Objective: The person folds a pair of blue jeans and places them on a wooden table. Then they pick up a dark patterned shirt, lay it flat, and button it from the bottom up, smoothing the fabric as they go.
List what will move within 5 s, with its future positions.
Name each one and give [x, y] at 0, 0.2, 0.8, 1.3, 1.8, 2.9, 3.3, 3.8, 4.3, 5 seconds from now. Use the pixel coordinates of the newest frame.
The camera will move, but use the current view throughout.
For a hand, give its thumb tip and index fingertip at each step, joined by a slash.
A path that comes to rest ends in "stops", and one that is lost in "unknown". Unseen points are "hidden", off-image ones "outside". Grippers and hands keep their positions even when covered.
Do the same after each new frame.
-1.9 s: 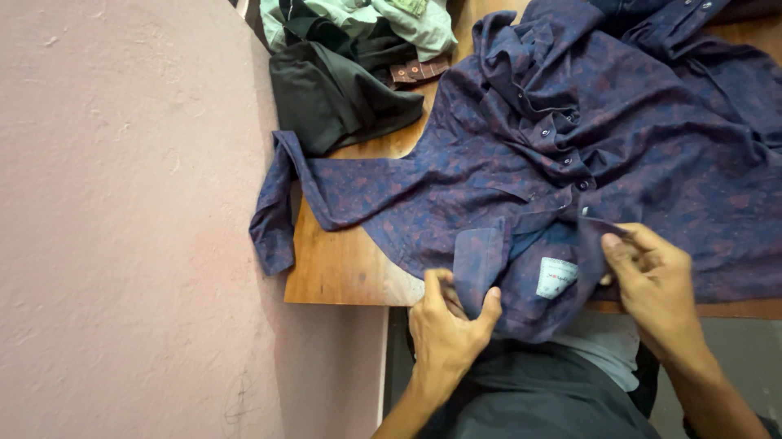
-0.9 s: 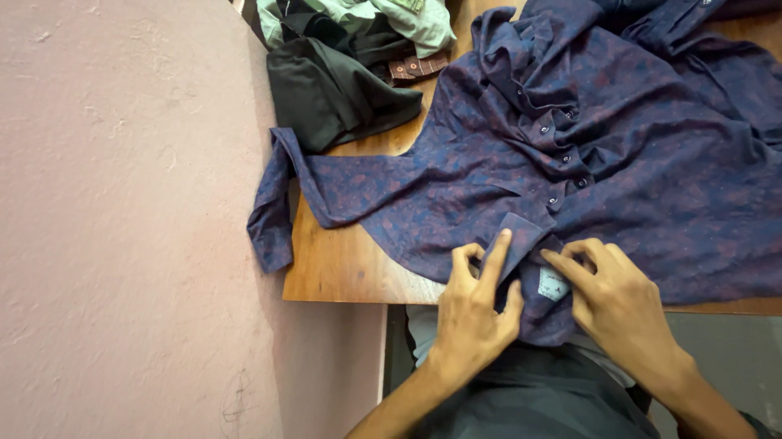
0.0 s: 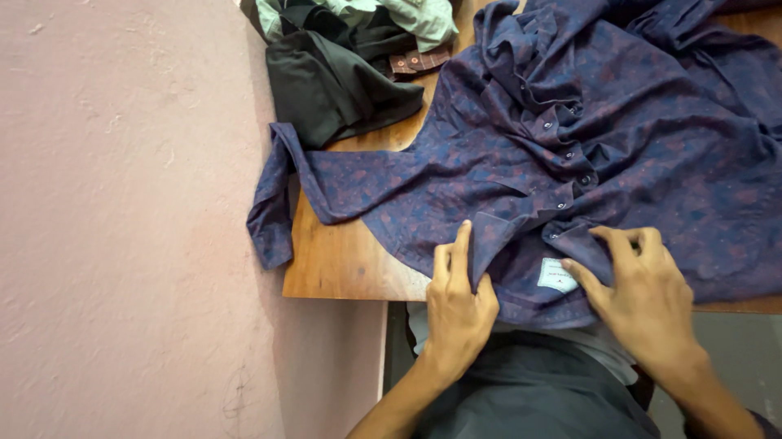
dark purple patterned shirt: [573, 162] [570, 162] [569, 162] [568, 164] [568, 167] [570, 167] [569, 163] [571, 165] [564, 165] [573, 136]
left hand: [480, 275]/[464, 220] [480, 274]/[470, 220] [507, 279]/[487, 223] [496, 282]/[495, 229] [498, 286]/[504, 246] [474, 311]/[474, 280] [468, 280]/[469, 269] [456, 283]/[458, 258] [539, 255]/[537, 240] [525, 149]/[525, 148]
right hand: [566, 268]/[592, 230] [600, 266]/[598, 236] [595, 292]/[608, 228] [579, 288]/[579, 241] [593, 288]/[588, 260] [635, 331]/[608, 269] [627, 306]/[608, 257] [627, 282]/[610, 252] [577, 274]/[564, 248] [541, 181]/[547, 163]

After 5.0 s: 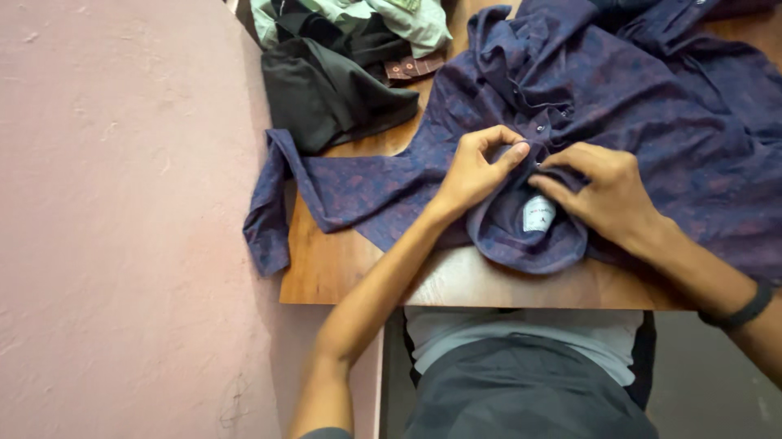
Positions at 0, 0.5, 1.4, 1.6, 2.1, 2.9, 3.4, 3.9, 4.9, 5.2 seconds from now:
left hand: [527, 150]/[526, 149] [522, 146]/[521, 146] [531, 173]/[538, 170] [531, 176]/[534, 170] [533, 177]/[535, 165] [523, 171]/[532, 161] [530, 169]/[538, 164] [524, 165]/[535, 160] [533, 176]/[541, 170] [536, 176]/[536, 173]

